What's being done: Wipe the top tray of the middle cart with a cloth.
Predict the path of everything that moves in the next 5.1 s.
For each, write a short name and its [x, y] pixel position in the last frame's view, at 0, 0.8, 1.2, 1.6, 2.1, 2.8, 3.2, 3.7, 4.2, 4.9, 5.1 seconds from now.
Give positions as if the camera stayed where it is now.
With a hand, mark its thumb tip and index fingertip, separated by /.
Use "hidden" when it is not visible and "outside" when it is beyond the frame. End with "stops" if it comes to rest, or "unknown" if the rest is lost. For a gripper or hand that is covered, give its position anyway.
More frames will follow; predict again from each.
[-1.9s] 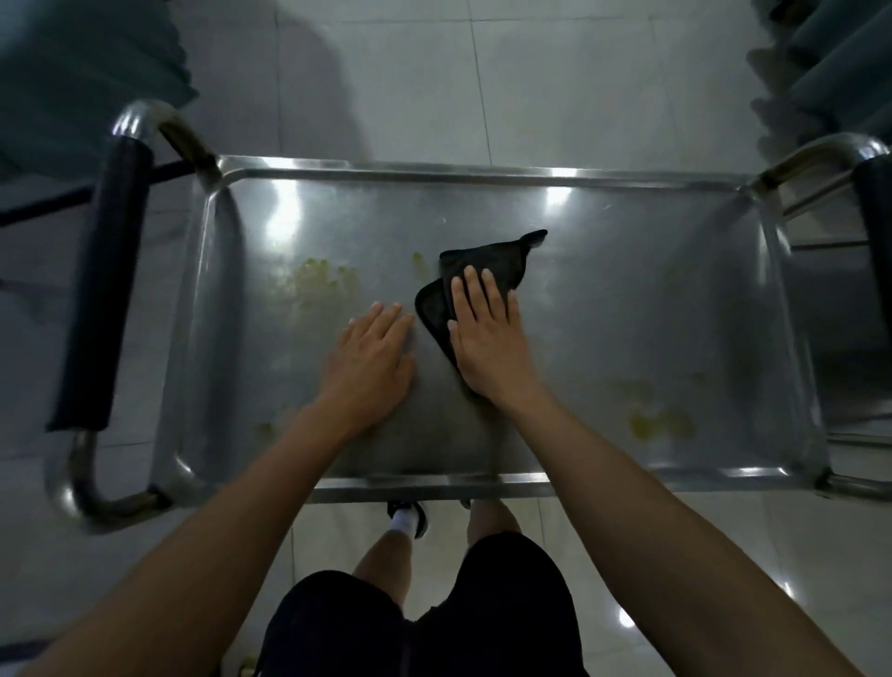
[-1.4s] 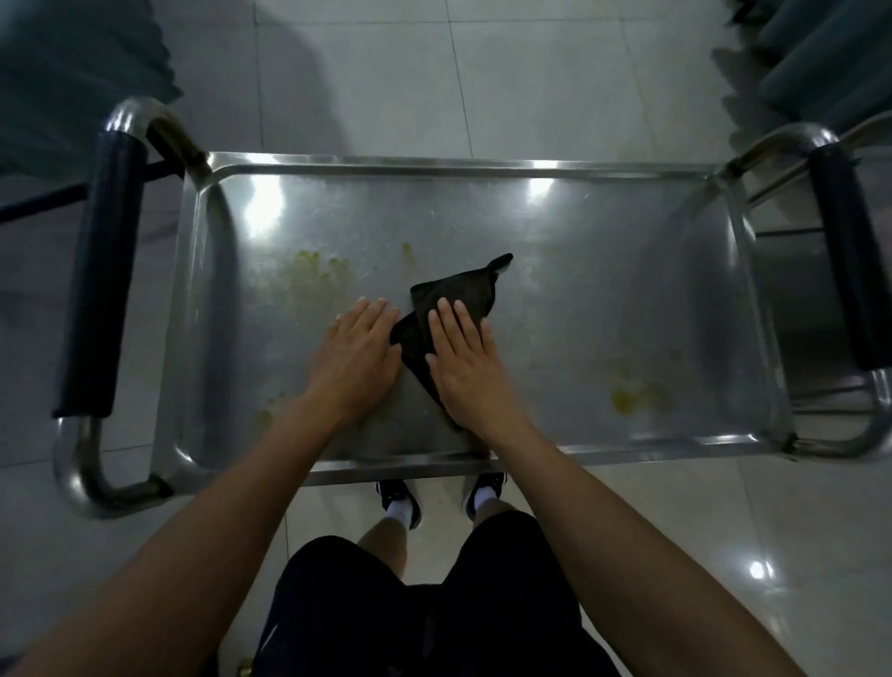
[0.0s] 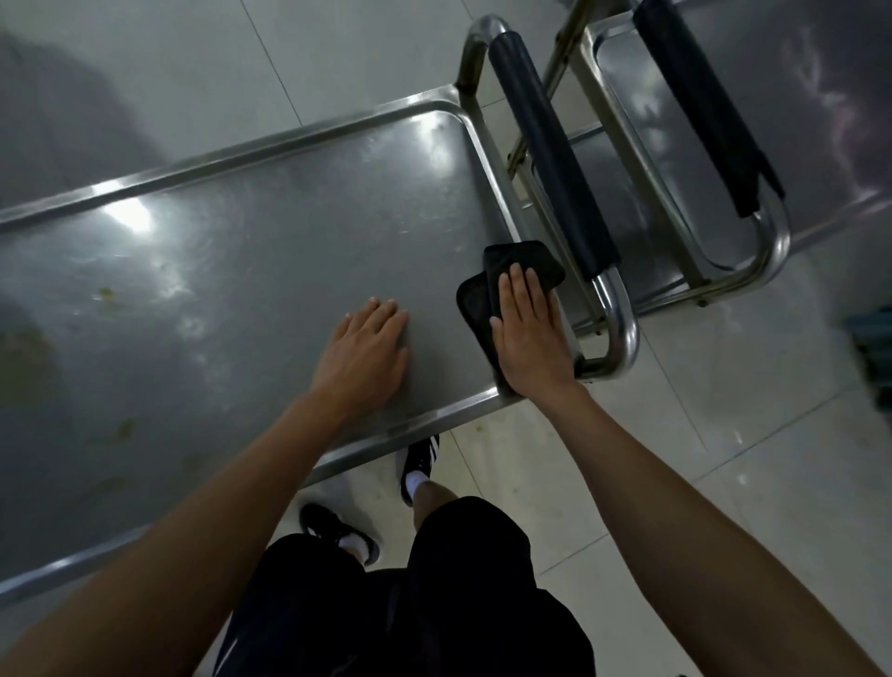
black cloth: [509, 296] [340, 391] [216, 438] [97, 488] [11, 504] outside outside outside outside [113, 216] [166, 210]
left hand: [404, 347]/[402, 309] [228, 471]/[219, 424] [120, 549]/[103, 500] outside outside outside outside outside outside outside outside
right hand: [496, 318]/[511, 278] [331, 429]/[332, 380] [210, 482]/[204, 430] [106, 532]/[82, 484] [23, 561]/outside outside outside outside outside [100, 248]/[112, 203] [151, 240]/[163, 197]

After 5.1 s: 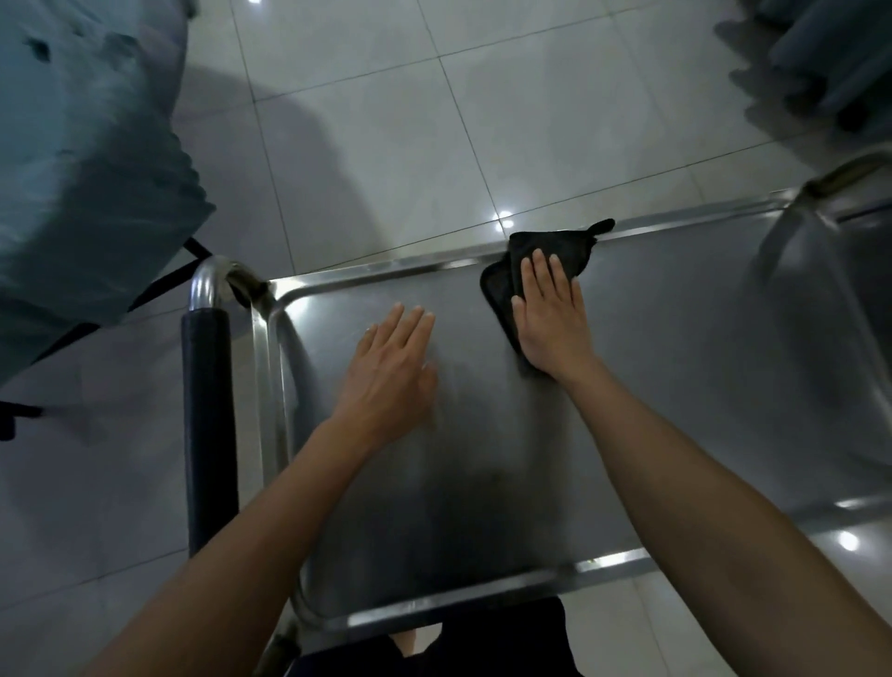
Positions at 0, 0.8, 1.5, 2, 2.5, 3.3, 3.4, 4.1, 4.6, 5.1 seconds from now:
black cloth: [537, 276] [453, 378] [325, 448] [383, 464] [541, 440] [631, 469] [599, 482] [691, 481] [832, 438] [866, 395]
left hand: [431, 360]/[425, 307] [307, 460]/[303, 398] [239, 528]/[234, 463] [296, 525]/[286, 460] [471, 504]/[459, 446] [549, 517]/[540, 459] [533, 525]/[523, 467] [548, 522]/[544, 465] [684, 463]/[681, 412] [758, 418]/[754, 368]
right hand: [518, 301]/[531, 263] [433, 405]/[444, 361] [300, 495]/[307, 441] [365, 510]/[372, 456] [524, 479]/[532, 428] [602, 498]/[623, 451] [568, 517]/[591, 468] [671, 503]/[689, 460] [808, 458]/[828, 422] [841, 413]/[866, 374]

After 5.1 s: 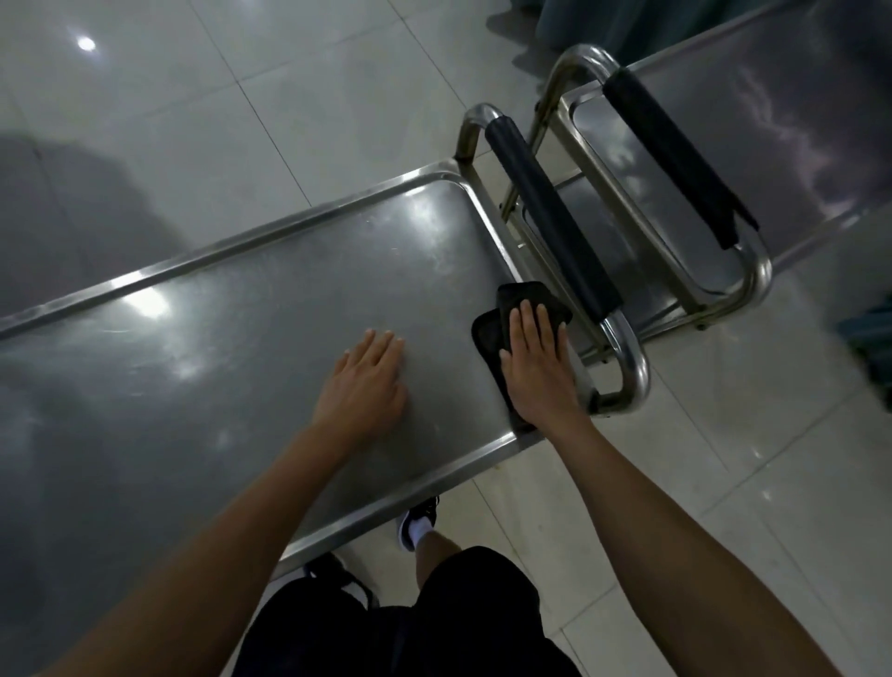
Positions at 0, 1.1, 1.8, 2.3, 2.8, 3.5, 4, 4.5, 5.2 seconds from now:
black cloth: [521, 332] [437, 196] [491, 298] [476, 349] [424, 265] [347, 250] [382, 351] [397, 426] [338, 381]
left hand: [399, 377]/[396, 332] [313, 362]/[300, 324] [401, 338]/[381, 294] [363, 341]/[343, 301] [356, 356]/[335, 314] [333, 393]/[314, 352] [319, 439]/[302, 392] [284, 509]/[278, 454] [251, 508]/[257, 453]
right hand: [505, 353]/[520, 314] [421, 210]/[431, 174] [477, 325]/[489, 284] [459, 386]/[467, 343] [409, 296]/[413, 254] [339, 281]/[334, 239] [370, 386]/[372, 340] [381, 456]/[392, 409] [320, 413]/[330, 366]

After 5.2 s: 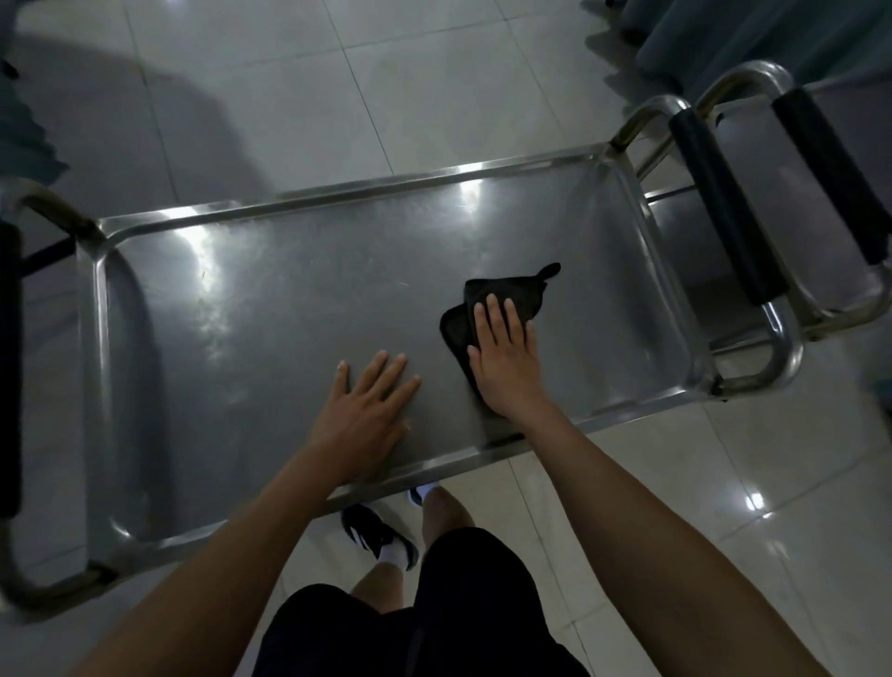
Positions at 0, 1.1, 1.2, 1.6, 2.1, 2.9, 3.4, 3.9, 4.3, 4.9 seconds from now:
black cloth: [493, 321] [403, 210] [402, 221] [422, 309] [430, 389] [366, 268] [331, 218] [298, 264] [323, 356] [307, 416]
left hand: [407, 418]/[413, 372] [351, 322]/[340, 287] [346, 333]/[335, 295] [333, 397]/[325, 353] [308, 437]/[308, 389] [285, 358]/[279, 326] [261, 339]/[251, 306] [247, 380]/[238, 340] [243, 425]/[237, 376] [207, 444]/[210, 403]
right hand: [474, 346]/[484, 307] [390, 238]/[391, 197] [390, 253]/[391, 212] [406, 339]/[412, 296] [412, 416]/[424, 372] [351, 300]/[356, 259] [319, 237]/[317, 194] [288, 297]/[285, 253] [308, 394]/[314, 346] [288, 455]/[296, 403]

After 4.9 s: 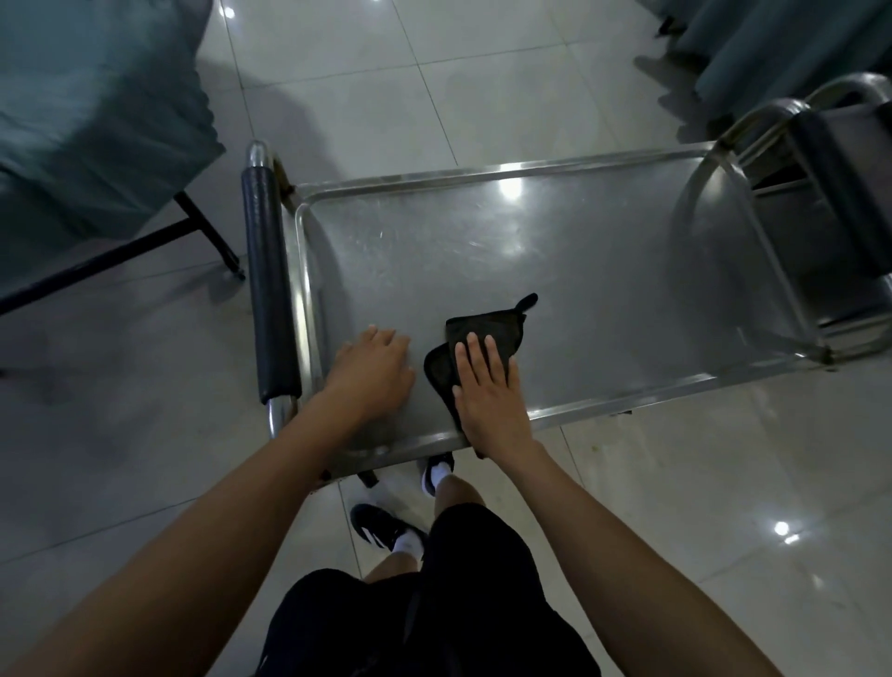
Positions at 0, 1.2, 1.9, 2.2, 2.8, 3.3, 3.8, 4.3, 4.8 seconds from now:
black cloth: [475, 356] [396, 200] [387, 262] [408, 317] [368, 377] [354, 342] [338, 263] [334, 209] [388, 239]
left hand: [411, 366]/[403, 336] [318, 256]/[299, 214] [306, 275]/[299, 237] [303, 293]/[278, 232] [295, 303]/[265, 229] [296, 303]/[269, 229] [301, 289]/[269, 230] [301, 293]/[274, 230] [302, 297]/[280, 242]
right hand: [458, 389]/[466, 345] [384, 221]/[386, 185] [371, 292]/[375, 253] [391, 351]/[399, 309] [342, 417]/[354, 371] [325, 380]/[335, 334] [315, 296]/[321, 255] [314, 230]/[319, 194] [377, 261]/[379, 227]

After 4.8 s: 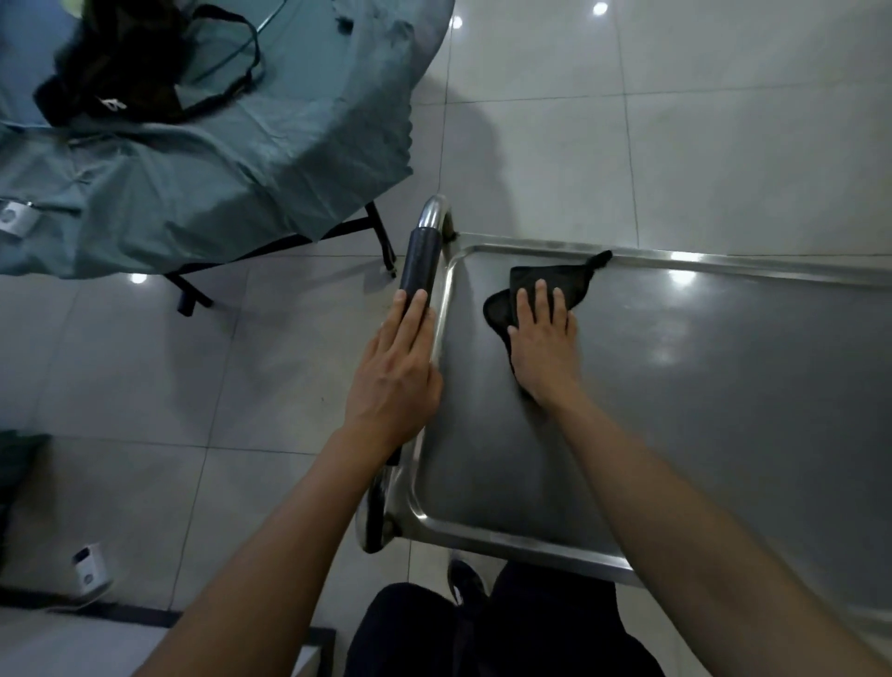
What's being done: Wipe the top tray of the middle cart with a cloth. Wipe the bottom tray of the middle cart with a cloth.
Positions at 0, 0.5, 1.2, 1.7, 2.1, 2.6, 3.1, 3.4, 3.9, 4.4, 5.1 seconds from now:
black cloth: [534, 307] [569, 438] [628, 572] outside [635, 612] [614, 510] [592, 495] [586, 474] [606, 458] [693, 477] [834, 507]
left hand: [431, 363]/[427, 305] [440, 464]/[424, 406] [542, 659]/[538, 608] outside/[571, 671] [560, 649]/[553, 605] [559, 563]/[561, 535] [557, 532]/[559, 507] [562, 521]/[563, 501] [583, 506]/[581, 482] [658, 520]/[655, 494] [781, 543]/[783, 515]
right hand: [515, 327]/[528, 292] [560, 472]/[554, 428] [641, 606]/[611, 557] outside/[651, 652] [645, 634]/[629, 586] [620, 510]/[611, 482] [594, 507]/[596, 477] [583, 485]/[588, 455] [600, 462]/[609, 433] [687, 481]/[700, 453] [826, 511]/[845, 485]

